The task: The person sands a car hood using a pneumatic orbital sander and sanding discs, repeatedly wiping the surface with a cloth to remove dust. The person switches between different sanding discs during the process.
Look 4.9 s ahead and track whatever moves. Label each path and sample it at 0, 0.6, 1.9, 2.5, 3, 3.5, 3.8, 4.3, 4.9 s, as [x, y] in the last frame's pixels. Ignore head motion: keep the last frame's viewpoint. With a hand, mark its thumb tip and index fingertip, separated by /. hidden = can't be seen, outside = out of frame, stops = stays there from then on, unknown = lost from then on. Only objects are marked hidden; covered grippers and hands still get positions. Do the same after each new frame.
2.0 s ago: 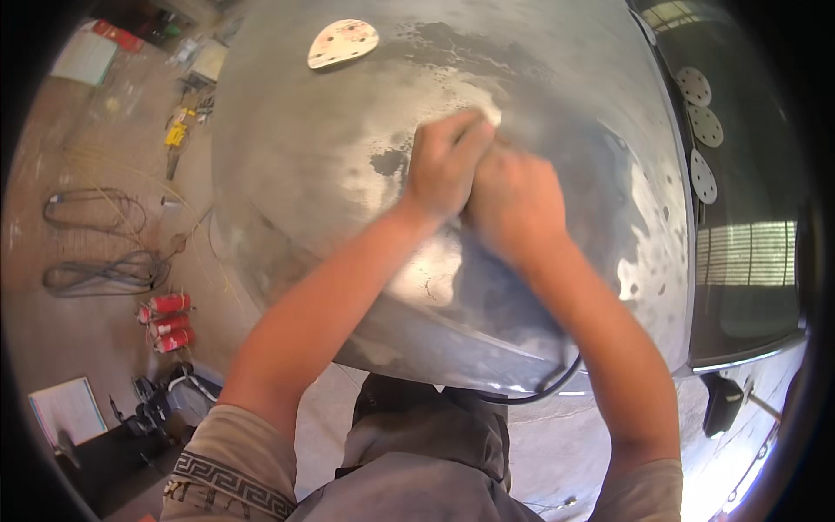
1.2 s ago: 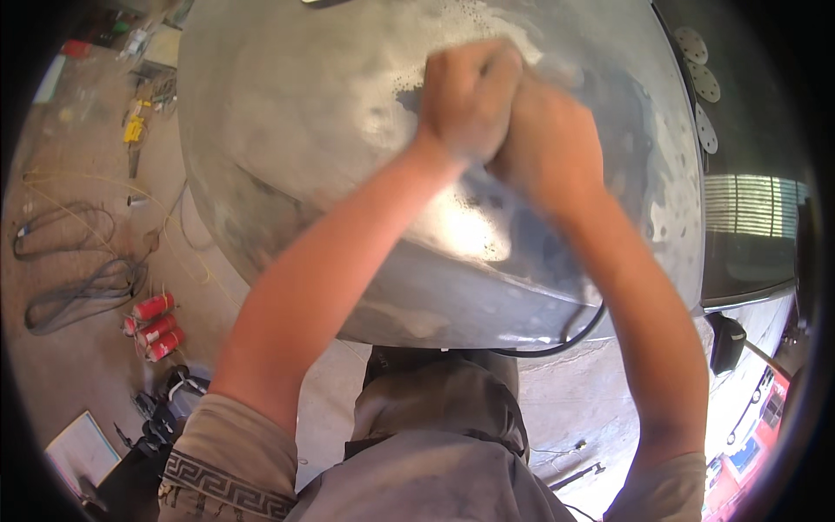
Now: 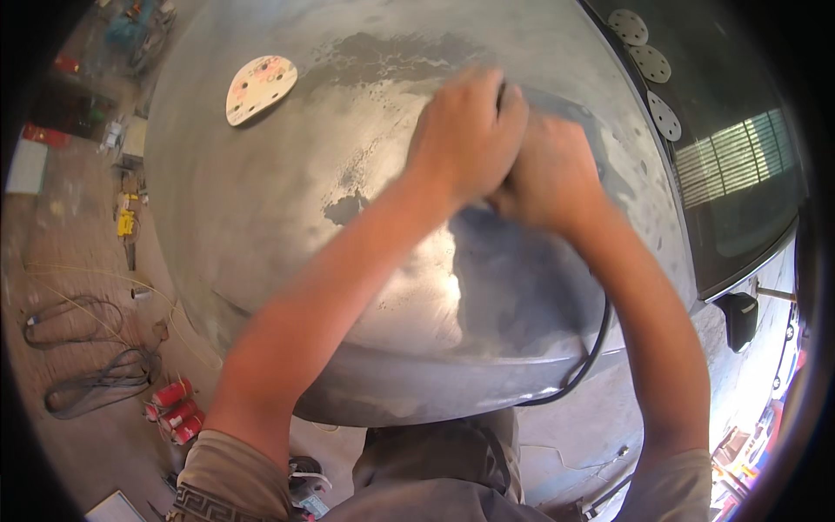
pneumatic orbital sander with air hose: [504, 150] [501, 121] [508, 142] [541, 165] [542, 132] [538, 73] [523, 74] [516, 71] [508, 68]
left hand: [516, 92]/[498, 95] [518, 53]/[510, 64] [525, 98]/[525, 106] [524, 132]/[522, 110] [267, 271]/[250, 246] [271, 270]/[256, 247] stops
right hand: [487, 174]/[500, 153] [488, 120]/[492, 108] [495, 173]/[503, 158] [509, 152]/[515, 126] [531, 121]/[557, 102] [522, 54]/[546, 46] [507, 55]/[526, 47] [499, 51]/[520, 43] [494, 46]/[516, 40]

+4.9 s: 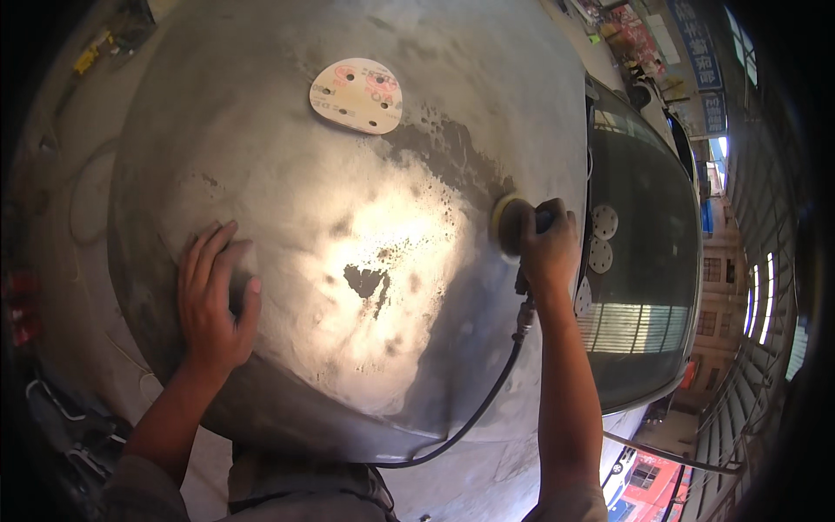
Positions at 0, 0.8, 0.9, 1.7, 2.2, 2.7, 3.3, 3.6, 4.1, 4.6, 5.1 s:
pneumatic orbital sander with air hose: [523, 227] [534, 219] [522, 226] [533, 212] [517, 207] [523, 213] [516, 207] [508, 219] [526, 222] [507, 282] [504, 245]
right hand: [529, 209]/[542, 212] [539, 203]/[550, 206] [530, 209]/[542, 211] [537, 191]/[549, 194] [524, 187]/[537, 190] [530, 194]/[543, 198] [518, 187]/[532, 189] [515, 202]/[530, 203] [533, 204]/[544, 207] [512, 264]/[525, 265] [507, 232]/[522, 232]

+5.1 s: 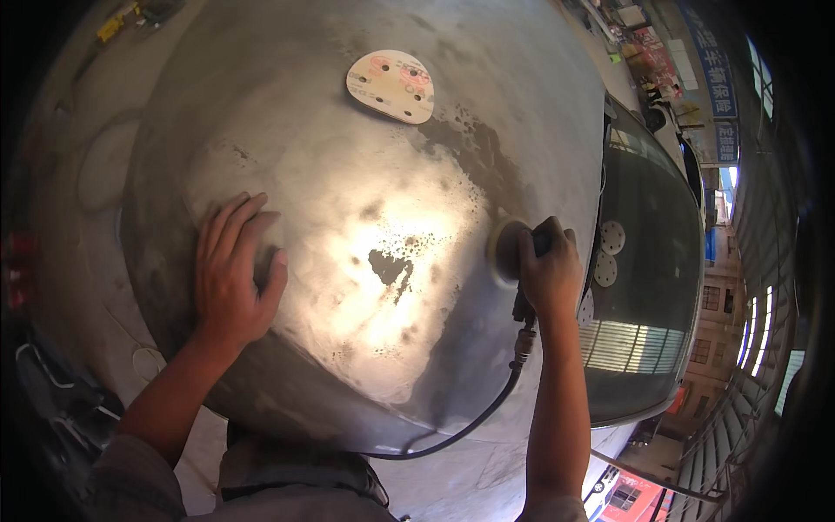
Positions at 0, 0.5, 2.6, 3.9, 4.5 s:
pneumatic orbital sander with air hose: [519, 248] [526, 257] [467, 352] [485, 341] [479, 314]
left hand: [275, 253]/[268, 216] [276, 255]/[269, 218] [505, 321]/[496, 307] [522, 324]/[538, 280] [501, 282]/[494, 260]
right hand: [523, 235]/[537, 237] [528, 235]/[541, 237] [446, 343]/[445, 334] [460, 330]/[496, 272] [481, 321]/[541, 264]

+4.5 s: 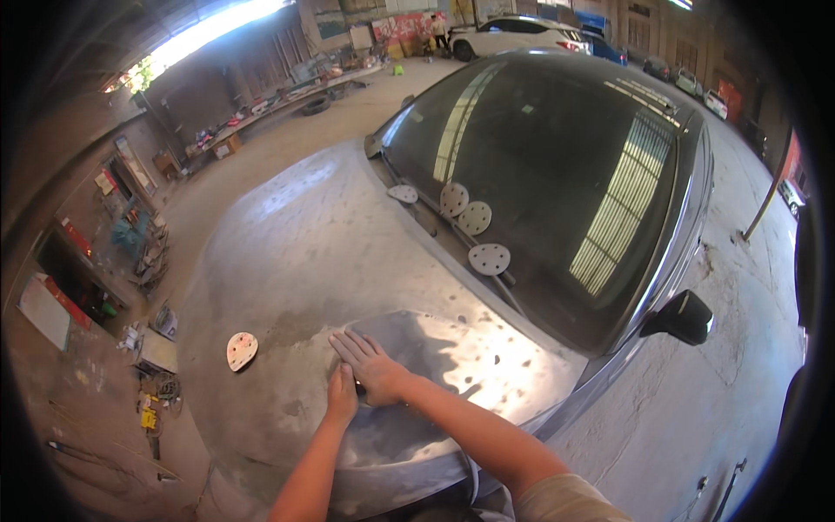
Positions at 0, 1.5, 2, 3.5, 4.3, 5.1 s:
pneumatic orbital sander with air hose: [361, 385] [395, 383] [383, 392] [386, 362] [394, 342] [402, 308]
left hand: [344, 362]/[354, 351] [380, 363]/[391, 356] [362, 371]/[372, 364] [293, 456]/[273, 441] [294, 459]/[277, 441] unknown
right hand: [366, 387]/[334, 337] [409, 406]/[419, 402] [397, 415]/[405, 410] [380, 362]/[384, 347] [383, 336]/[394, 322] [390, 303]/[401, 290]

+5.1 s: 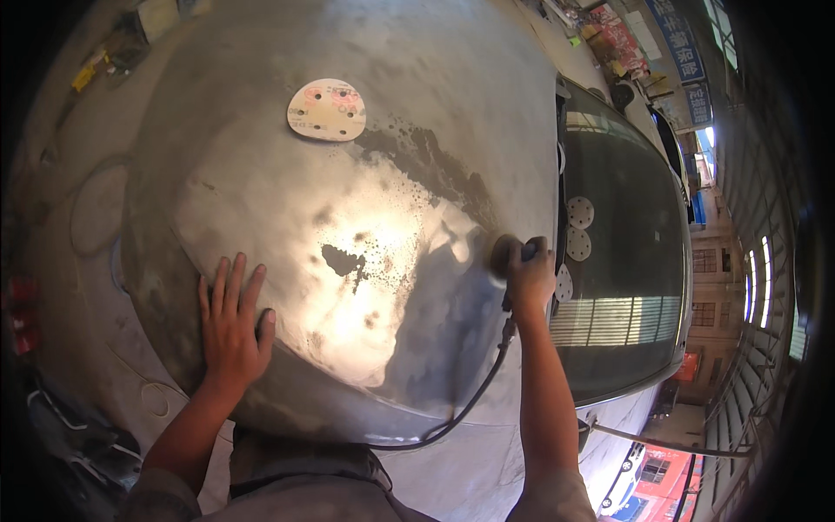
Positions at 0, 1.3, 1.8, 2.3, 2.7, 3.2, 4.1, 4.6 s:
pneumatic orbital sander with air hose: [514, 258] [461, 265] [486, 259] [471, 253] [481, 248] [456, 268] [476, 248] [443, 280]
right hand: [514, 245]/[529, 245] [457, 258]/[475, 252] [481, 249]/[499, 249] [470, 242]/[489, 236] [479, 239]/[498, 234] [450, 260]/[470, 252] [471, 239]/[490, 236] [437, 274]/[457, 264]

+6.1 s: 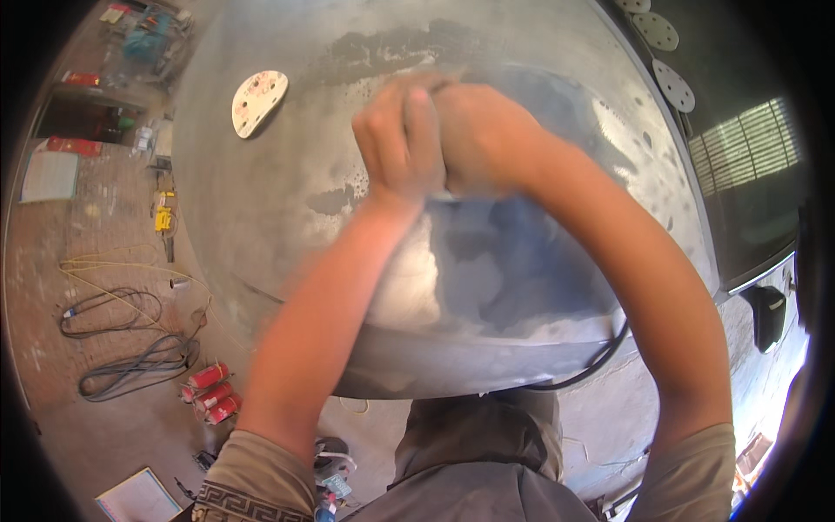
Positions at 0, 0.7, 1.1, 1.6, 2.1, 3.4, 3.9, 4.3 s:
pneumatic orbital sander with air hose: [450, 157] [452, 204] [450, 172] [463, 158] [459, 143] [443, 114] [468, 143] [458, 245]
left hand: [432, 89]/[444, 83] [428, 134]/[463, 116] [424, 99]/[472, 97] [445, 65]/[482, 68] [423, 44]/[458, 45] [406, 44]/[439, 47] [436, 61]/[470, 71] [431, 184]/[467, 173]
right hand: [447, 160]/[446, 156] [452, 202]/[441, 185] [442, 163]/[447, 147] [454, 124]/[448, 105] [471, 126]/[455, 98] [426, 103]/[425, 89] [464, 138]/[465, 128] [472, 248]/[473, 238]

